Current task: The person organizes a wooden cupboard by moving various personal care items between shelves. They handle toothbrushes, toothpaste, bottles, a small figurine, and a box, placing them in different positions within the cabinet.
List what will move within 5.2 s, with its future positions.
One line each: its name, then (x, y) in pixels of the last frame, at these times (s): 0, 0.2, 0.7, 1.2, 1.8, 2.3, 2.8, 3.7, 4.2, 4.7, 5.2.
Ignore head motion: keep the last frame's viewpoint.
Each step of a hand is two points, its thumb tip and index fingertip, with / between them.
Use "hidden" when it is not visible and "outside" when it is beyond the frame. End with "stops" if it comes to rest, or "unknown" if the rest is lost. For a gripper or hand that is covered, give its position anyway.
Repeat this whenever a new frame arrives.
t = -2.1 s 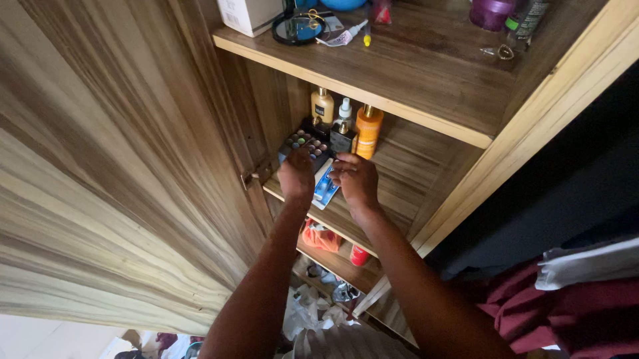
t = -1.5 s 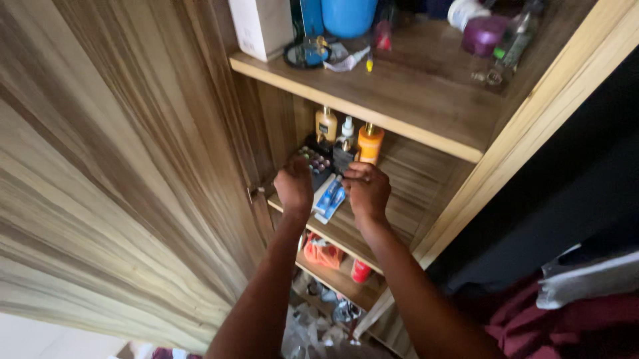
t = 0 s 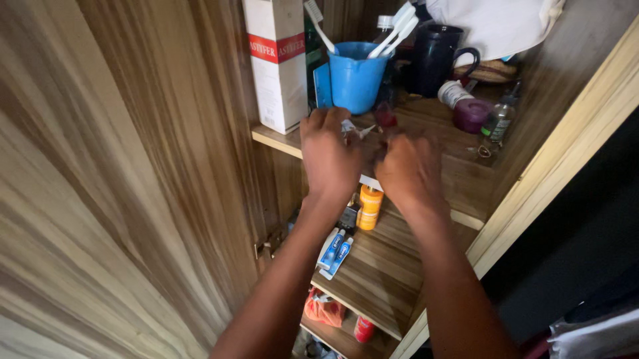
blue plastic cup with toothbrushes: (356, 77) (356, 77) (356, 77) (356, 77) (352, 68) (367, 57) (290, 157) (255, 210) (286, 226) (299, 233) (334, 247)
left hand: (349, 135)/(347, 114) (359, 113)/(353, 83) (387, 107)/(385, 91) (370, 110)/(365, 95) (347, 107)/(337, 90) (314, 79)/(309, 70) (252, 144)/(255, 103) (250, 230)/(241, 183) (288, 242)/(291, 207) (300, 231)/(284, 199) (325, 241)/(323, 224)
right hand: (385, 153)/(386, 144) (390, 158)/(393, 145) (390, 143)/(401, 149) (394, 120)/(399, 106) (369, 75)/(371, 56) (394, 69)/(397, 44) (329, 165)/(318, 140) (290, 237)/(270, 199) (299, 233)/(294, 209) (307, 222)/(318, 206) (355, 240)/(354, 232)

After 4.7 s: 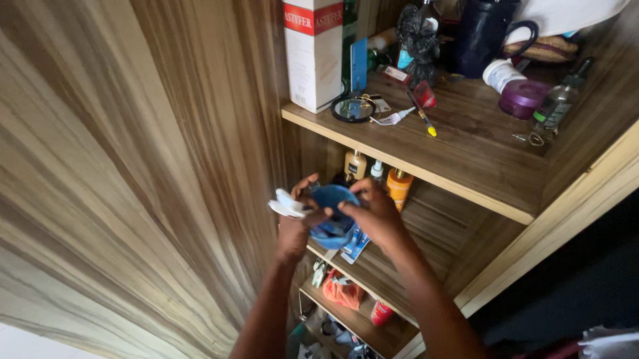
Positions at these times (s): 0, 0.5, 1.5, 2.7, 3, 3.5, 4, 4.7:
blue plastic cup with toothbrushes: (332, 215) (365, 232) (407, 223) stops
blue bank card: (358, 65) (358, 65) (358, 65) (358, 65) (358, 65) (356, 57) (372, 50) (303, 81)
left hand: (331, 213)/(315, 179) (355, 224)/(354, 207) (391, 234)/(383, 216) (315, 141)/(308, 135) (332, 116)/(320, 104) (346, 92)/(339, 61) (370, 66)/(358, 37) (300, 87)/(297, 92)
right hand: (340, 204)/(351, 189) (386, 225)/(385, 217) (411, 221)/(409, 220) (364, 157)/(357, 144) (407, 69)/(399, 45) (372, 58)/(353, 26) (391, 39)/(379, 32) (371, 90)/(357, 84)

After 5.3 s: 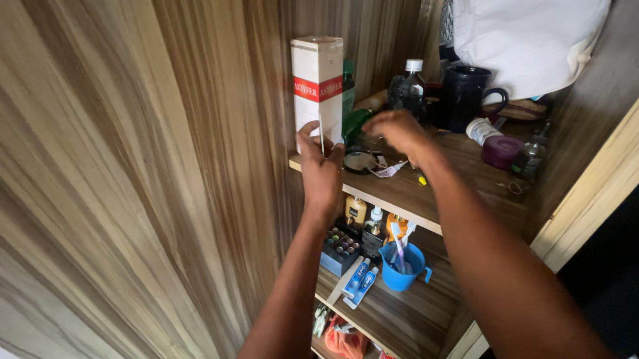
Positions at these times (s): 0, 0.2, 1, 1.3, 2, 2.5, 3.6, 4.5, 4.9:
blue bank card: (321, 138) (331, 131) (383, 144) (389, 146) (282, 198) (289, 253) (292, 276) (305, 271) (309, 274)
white bank card: (380, 161) (380, 161) (380, 161) (356, 172) (309, 192) (300, 258) (298, 277) (309, 272) (314, 274)
round black-rimmed mirror: (359, 161) (358, 161) (416, 126) (417, 125) (376, 145) (310, 248) (314, 272) stops
left hand: (342, 148)/(322, 126) (340, 144)/(327, 122) (378, 170)/(372, 135) (372, 159)/(376, 129) (302, 189)/(290, 185) (302, 251)/(311, 250) (313, 282)/(313, 281) (329, 277)/(324, 275) (328, 280)/(331, 281)
right hand: (373, 133)/(365, 131) (357, 153)/(356, 149) (435, 114)/(433, 112) (434, 114)/(434, 114) (369, 126)/(354, 124) (315, 230)/(313, 229) (339, 288)/(336, 288) (364, 272)/(366, 276) (375, 274)/(373, 277)

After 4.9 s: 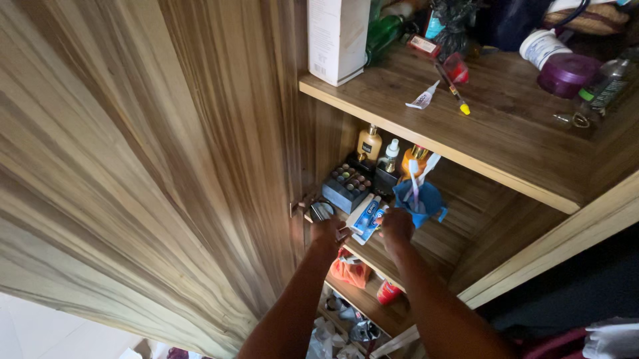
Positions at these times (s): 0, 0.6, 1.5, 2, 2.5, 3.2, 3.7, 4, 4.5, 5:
blue bank card: (318, 211) (320, 210) (319, 208) (355, 208) (357, 221) (352, 224) (351, 220) (352, 217) (381, 237) (378, 234)
white bank card: (323, 211) (328, 209) (329, 208) (363, 215) (366, 224) (368, 207) (361, 212) (363, 209) (385, 236) (382, 233)
small gold scissors: (382, 208) (368, 195) (348, 175) stops
left hand: (337, 217)/(340, 219) (342, 217)/(342, 217) (342, 223)/(342, 220) (344, 224)/(345, 223) (348, 224)/(350, 223) (340, 217)/(342, 214) (350, 213)/(345, 210) (346, 211)/(344, 207) (334, 218)/(333, 216) (346, 220)/(347, 221)
right hand: (387, 213)/(385, 216) (370, 196)/(367, 201) (357, 185)/(355, 185) (373, 208)/(376, 200) (377, 220)/(373, 203) (389, 211)/(388, 206) (378, 220)/(376, 207) (376, 217)/(376, 208) (392, 238)/(393, 237) (384, 240)/(386, 233)

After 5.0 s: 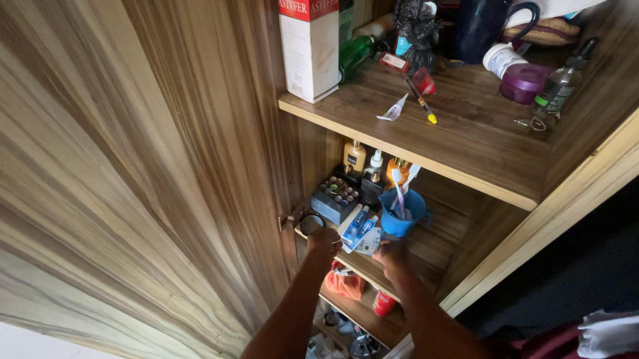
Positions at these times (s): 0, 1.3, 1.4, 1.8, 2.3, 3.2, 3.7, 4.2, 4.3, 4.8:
thin pen with yellow tip: (421, 101) hidden hidden hidden (416, 72) (322, 143) (370, 190) (383, 242) (380, 243) (376, 242)
small squeezed white tube: (393, 110) (393, 110) (393, 110) (400, 103) (366, 90) (315, 189) (314, 194) (323, 205) (326, 207) (354, 215)
left hand: (334, 230)/(336, 231) (345, 129)/(343, 127) (369, 125)/(366, 112) (400, 116)/(390, 104) (356, 105)/(357, 86) (307, 186)/(310, 188) (309, 201)/(306, 196) (329, 212)/(325, 206) (332, 211)/(331, 207) (351, 221)/(353, 215)
right hand: (373, 247)/(375, 240) (418, 89)/(408, 76) (435, 70)/(426, 58) (430, 116)/(422, 100) (456, 85)/(455, 66) (364, 164)/(350, 154) (382, 210)/(377, 210) (383, 258)/(388, 253) (378, 256)/(382, 251) (363, 221)/(355, 222)

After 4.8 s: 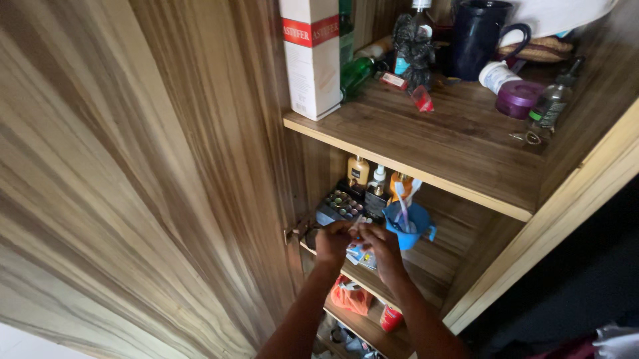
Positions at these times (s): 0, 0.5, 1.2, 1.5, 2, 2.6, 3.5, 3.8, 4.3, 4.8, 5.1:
small squeezed white tube: (356, 225) (393, 210) hidden hidden hidden hidden hidden hidden hidden hidden hidden
crumpled black plastic bag: (413, 51) (413, 51) (413, 51) (413, 51) (409, 27) (399, 31) (409, 4) (409, 4) (409, 4) hidden hidden
small red tube with silver cap: (393, 80) (393, 80) (393, 80) (393, 80) (393, 80) (378, 74) (361, 68) (348, 70) (348, 71) (350, 73) (354, 75)
green glass bottle: (356, 73) (356, 73) (356, 73) (356, 73) (356, 73) (356, 73) (356, 73) (355, 58) (360, 56) (384, 42) (400, 38)
left hand: (353, 231)/(355, 225) (368, 229)/(356, 225) (335, 177)/(335, 178) (346, 123)/(344, 117) (376, 80)/(380, 74) (376, 85)/(374, 80) (371, 67)/(365, 61) (354, 60)/(356, 71) (351, 57)/(354, 73) (351, 60)/(355, 75) (353, 58)/(356, 77)
right hand: (365, 230)/(357, 231) (404, 203)/(403, 206) (381, 194)/(380, 189) (375, 146)/(373, 133) (417, 48)/(406, 45) (383, 79)/(388, 78) (381, 58)/(372, 60) (356, 72)/(353, 57) (351, 72)/(364, 61) (383, 26)/(377, 27) (382, 2)/(384, 8)

